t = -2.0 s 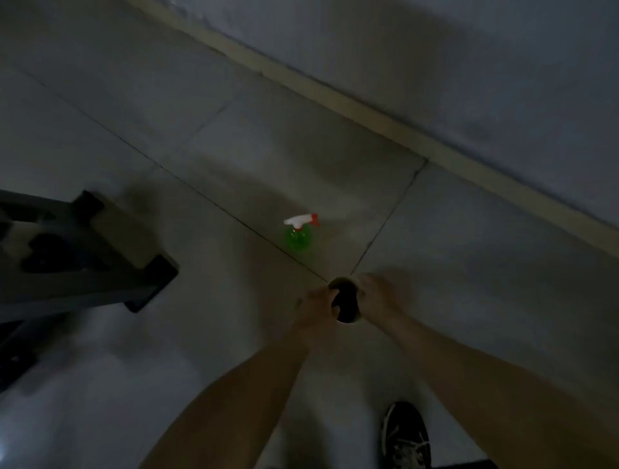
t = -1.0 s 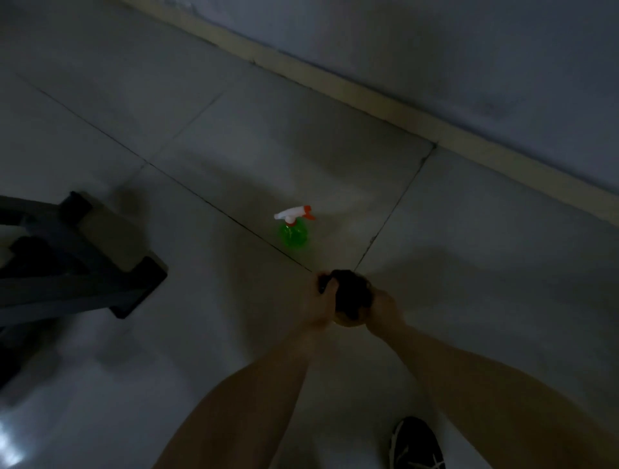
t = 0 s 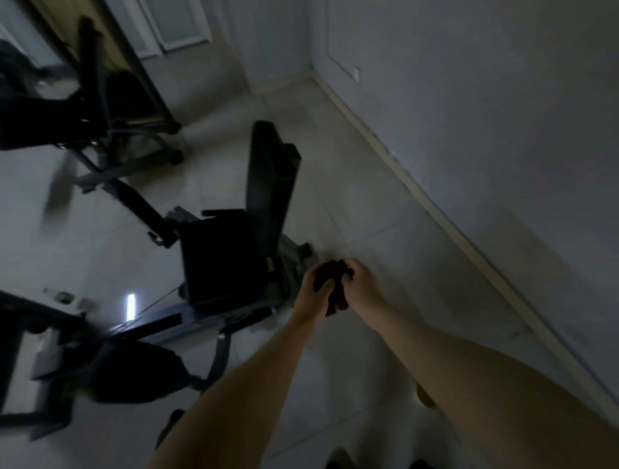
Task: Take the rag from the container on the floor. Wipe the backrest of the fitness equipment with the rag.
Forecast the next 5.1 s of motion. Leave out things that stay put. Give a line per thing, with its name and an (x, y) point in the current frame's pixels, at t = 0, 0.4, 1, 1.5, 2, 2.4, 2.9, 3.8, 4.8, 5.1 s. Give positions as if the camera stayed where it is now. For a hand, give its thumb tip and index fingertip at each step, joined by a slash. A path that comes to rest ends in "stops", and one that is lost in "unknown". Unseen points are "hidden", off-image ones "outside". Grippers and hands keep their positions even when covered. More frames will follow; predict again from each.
dark reddish-brown rag: (334, 280) (259, 214) (251, 184) (248, 156) (245, 144) (252, 122) (251, 180) (252, 218) (263, 198) (257, 217)
left hand: (332, 283)/(328, 268) (251, 212)/(248, 207) (262, 190)/(259, 181) (255, 161)/(255, 158) (252, 150)/(251, 145) (253, 129)/(248, 123) (259, 184)/(255, 178) (259, 228)/(258, 214) (274, 205)/(269, 187) (269, 225)/(264, 210)
right hand: (346, 270)/(339, 262) (276, 202)/(269, 198) (271, 164)/(272, 149) (264, 135)/(261, 130) (262, 131)/(263, 125) (262, 131)/(262, 124) (266, 155)/(271, 139) (264, 222)/(285, 204) (283, 208)/(294, 189) (280, 208)/(291, 191)

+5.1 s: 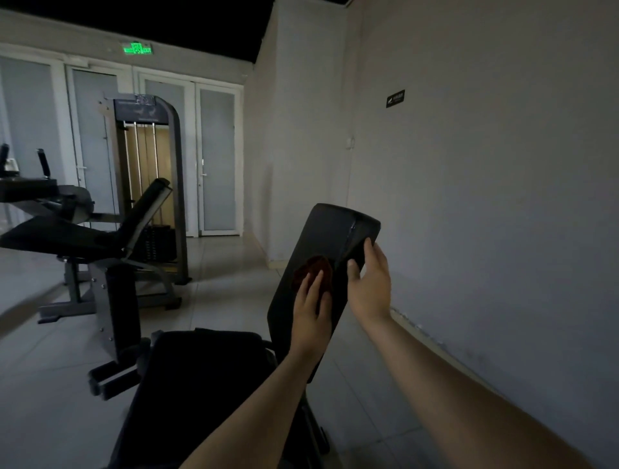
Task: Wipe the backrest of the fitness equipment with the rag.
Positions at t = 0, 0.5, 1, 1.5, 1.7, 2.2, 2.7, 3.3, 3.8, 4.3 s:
dark reddish-brown rag: (313, 274) (291, 299) (293, 299) (278, 297) (284, 267) (270, 293) (280, 293) (310, 267) (297, 302) (243, 401)
left hand: (327, 292)/(322, 271) (314, 316)/(314, 295) (283, 326)/(284, 316) (277, 331)/(278, 316) (275, 327)/(273, 313) (264, 330)/(260, 316) (272, 320)/(279, 308) (315, 279)/(312, 270) (304, 311)/(313, 307) (245, 413)/(241, 399)
right hand: (353, 260)/(370, 238) (307, 308)/(290, 287) (300, 322)/(297, 290) (289, 320)/(285, 288) (287, 297)/(283, 264) (271, 323)/(268, 295) (285, 320)/(288, 289) (327, 273)/(328, 253) (309, 326)/(310, 310) (254, 416)/(243, 393)

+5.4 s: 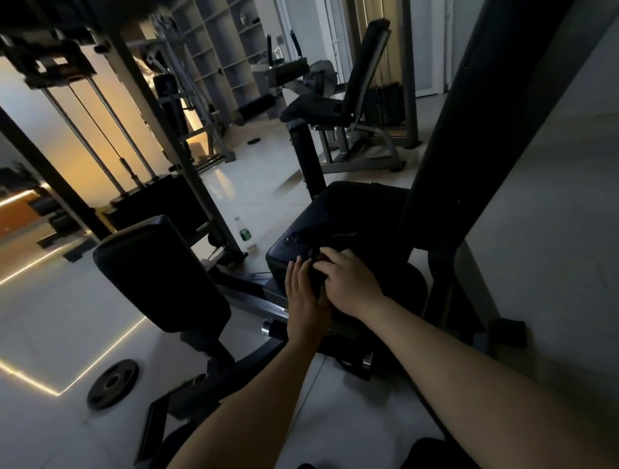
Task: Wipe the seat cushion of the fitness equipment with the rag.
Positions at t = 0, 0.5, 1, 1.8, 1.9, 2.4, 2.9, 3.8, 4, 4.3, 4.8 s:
dark reddish-brown rag: (324, 248) (338, 253) (344, 259) (364, 229) (324, 231) (313, 224) (354, 232) (365, 227) (311, 221) (331, 212) (301, 229)
left hand: (324, 282)/(311, 258) (333, 290)/(318, 264) (326, 292)/(320, 267) (298, 269)/(290, 250) (290, 268)/(276, 248) (282, 266)/(276, 250) (304, 271)/(299, 254) (302, 262)/(299, 253) (289, 255)/(282, 244) (288, 256)/(273, 242) (302, 264)/(293, 236)
right hand: (328, 275)/(316, 261) (339, 282)/(323, 271) (335, 291)/(324, 276) (347, 254)/(346, 238) (311, 259)/(308, 245) (300, 247)/(294, 237) (343, 257)/(335, 244) (361, 252)/(363, 232) (305, 247)/(296, 233) (342, 230)/(338, 214) (320, 250)/(306, 243)

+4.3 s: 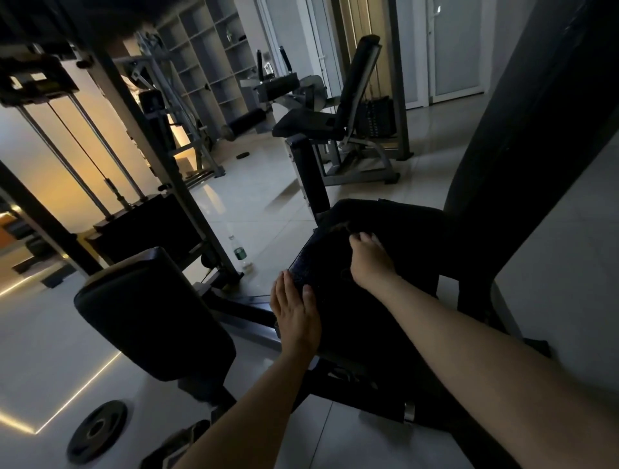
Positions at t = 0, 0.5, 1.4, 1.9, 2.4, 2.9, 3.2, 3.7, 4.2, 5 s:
dark reddish-brown rag: (346, 235) (316, 256) (388, 228) (409, 215) (361, 229) (317, 272) (370, 267) (379, 251) (415, 231) (340, 197)
left hand: (303, 287)/(284, 271) (321, 297)/(308, 265) (335, 269)/(331, 252) (321, 254)/(324, 244) (293, 284)/(285, 269) (307, 303)/(296, 278) (318, 304)/(312, 283) (311, 300)/(311, 287) (318, 264)/(322, 251) (331, 229)/(334, 218)
right hand: (360, 255)/(353, 237) (340, 279)/(321, 271) (370, 254)/(367, 236) (397, 232)/(395, 223) (362, 250)/(354, 239) (343, 294)/(327, 280) (340, 295)/(337, 273) (365, 278)/(362, 263) (396, 258)/(400, 241) (337, 218)/(330, 211)

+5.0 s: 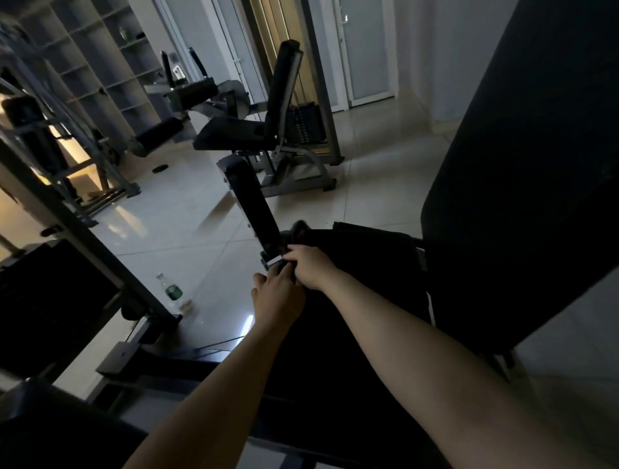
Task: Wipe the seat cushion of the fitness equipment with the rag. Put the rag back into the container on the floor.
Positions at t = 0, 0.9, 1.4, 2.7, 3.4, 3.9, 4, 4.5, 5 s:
dark reddish-brown rag: (298, 235) (407, 236) (379, 234) (292, 239) (271, 346) (394, 362) (430, 371) outside hidden
left hand: (296, 279)/(295, 262) (321, 275)/(316, 255) (326, 282)/(326, 261) (270, 299)/(269, 276) (301, 395)/(278, 354) (427, 417)/(404, 369) (469, 423)/(448, 377) outside unknown
right hand: (299, 261)/(287, 252) (393, 244)/(413, 229) (380, 244)/(387, 237) (280, 259)/(268, 253) (303, 372)/(275, 347) (427, 387)/(400, 350) (469, 394)/(441, 354) outside unknown

